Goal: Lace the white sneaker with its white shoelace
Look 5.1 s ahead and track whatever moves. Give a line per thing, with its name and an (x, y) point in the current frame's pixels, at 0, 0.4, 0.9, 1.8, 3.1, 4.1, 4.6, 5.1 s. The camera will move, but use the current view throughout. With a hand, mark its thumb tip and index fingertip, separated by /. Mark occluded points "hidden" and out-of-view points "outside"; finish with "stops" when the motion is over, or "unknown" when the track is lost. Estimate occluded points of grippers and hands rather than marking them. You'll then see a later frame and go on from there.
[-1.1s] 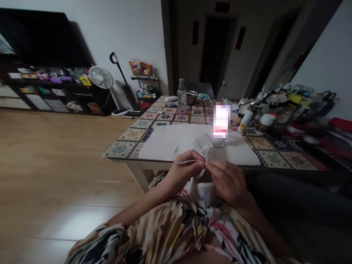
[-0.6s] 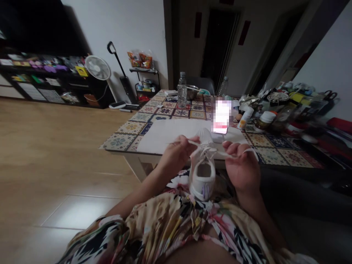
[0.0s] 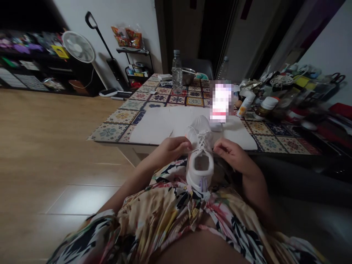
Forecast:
left hand: (191, 144)/(190, 152) (185, 155)/(180, 158) (201, 145)/(199, 146) (209, 148)/(201, 147) (199, 139)/(196, 143) (200, 154)/(199, 153) (201, 150)/(196, 156) (163, 138)/(162, 150)
right hand: (213, 149)/(216, 155) (220, 159)/(222, 160) (210, 142)/(209, 143) (206, 144)/(209, 139) (201, 165)/(203, 167) (238, 185)/(227, 190) (207, 155)/(207, 158) (240, 150)/(233, 157)

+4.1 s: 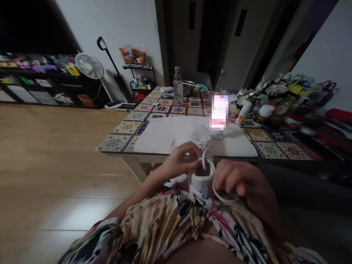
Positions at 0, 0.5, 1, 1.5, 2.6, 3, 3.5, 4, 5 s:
white shoelace: (205, 155) (205, 152) (204, 154) (206, 162) (206, 154) (206, 160) (204, 153) stops
left hand: (202, 161)/(200, 161) (202, 157)/(197, 164) (166, 146)/(165, 158) (202, 165)/(199, 164) (208, 164)/(207, 165) (209, 161)/(204, 164) (174, 133)/(167, 138) (188, 150)/(184, 152) (198, 145)/(195, 151)
right hand: (237, 190)/(228, 196) (209, 163)/(209, 165) (239, 156)/(233, 163) (225, 151)/(225, 152) (212, 165)/(207, 167) (210, 168)/(204, 167) (257, 140)/(252, 147) (219, 152)/(220, 162) (218, 152)/(218, 154)

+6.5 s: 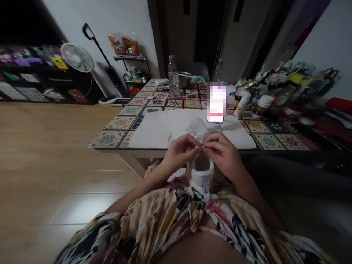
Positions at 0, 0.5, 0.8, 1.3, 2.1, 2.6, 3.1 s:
white shoelace: (201, 145) (202, 148) (201, 147) (200, 150) (203, 155) (203, 154) (201, 150)
left hand: (203, 149)/(199, 148) (203, 145)/(197, 150) (200, 142)/(194, 148) (194, 138)/(192, 142) (200, 158)/(200, 154) (201, 158)/(199, 155) (201, 155)/(199, 154)
right hand: (203, 148)/(201, 150) (200, 151)/(202, 149) (204, 154)/(204, 156) (202, 163)/(204, 164) (210, 154)/(206, 156) (206, 155)/(208, 155) (208, 152)/(207, 154)

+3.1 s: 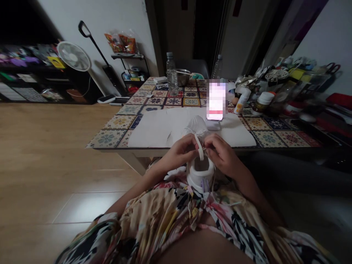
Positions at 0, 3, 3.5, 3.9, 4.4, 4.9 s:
white shoelace: (200, 148) (188, 154) (183, 145) (191, 146) (194, 147) (197, 147)
white sneaker: (201, 159) (193, 142) (188, 136) (193, 162) (195, 166) (196, 159)
left hand: (201, 153)/(199, 152) (197, 160)/(194, 155) (191, 144)/(183, 145) (198, 150)/(189, 151) (196, 147)/(190, 148) (159, 125)/(155, 130)

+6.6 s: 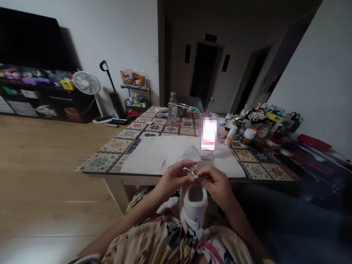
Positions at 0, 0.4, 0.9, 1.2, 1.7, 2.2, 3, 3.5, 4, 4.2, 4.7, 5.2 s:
white shoelace: (195, 174) (197, 174) (197, 174) (196, 174) (194, 172) (195, 176) (197, 181) (195, 178) (198, 181) (196, 176) (196, 177) (199, 183)
left hand: (198, 181)/(196, 170) (199, 180)/(192, 180) (197, 177)/(195, 175) (198, 176)/(193, 177) (197, 174)/(191, 178) (194, 167)/(188, 172) (195, 186)/(194, 181) (196, 189)/(196, 184) (195, 186)/(190, 190) (178, 177)/(172, 186) (192, 188)/(194, 180) (196, 181)/(191, 186)
right hand: (196, 176)/(196, 177) (199, 172)/(199, 176) (199, 176)/(195, 177) (196, 177)/(198, 180) (197, 179)/(194, 180) (195, 194)/(197, 198) unknown

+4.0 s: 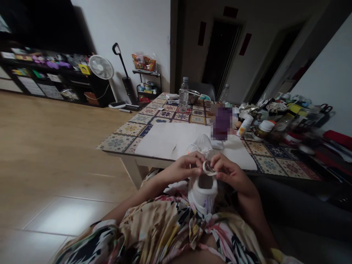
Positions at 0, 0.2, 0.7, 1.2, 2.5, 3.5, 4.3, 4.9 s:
white shoelace: (207, 168) (207, 163) (207, 164) (209, 171) (202, 163) (203, 162) (205, 157) (205, 159)
white sneaker: (203, 179) (204, 175) (207, 173) (206, 173) (203, 178) (202, 172) stops
left hand: (205, 173)/(199, 176) (189, 163)/(182, 171) (203, 174)/(205, 166) (207, 168)/(201, 172) (207, 169)/(198, 164) (191, 161)/(187, 166) (196, 158)/(193, 163) (206, 164)/(203, 158)
right hand: (217, 175)/(218, 177) (246, 174)/(242, 179) (218, 171)/(215, 173) (219, 135)/(219, 134) (204, 168)/(201, 171) (222, 161)/(223, 174) (223, 162)/(218, 166) (206, 160)/(203, 161)

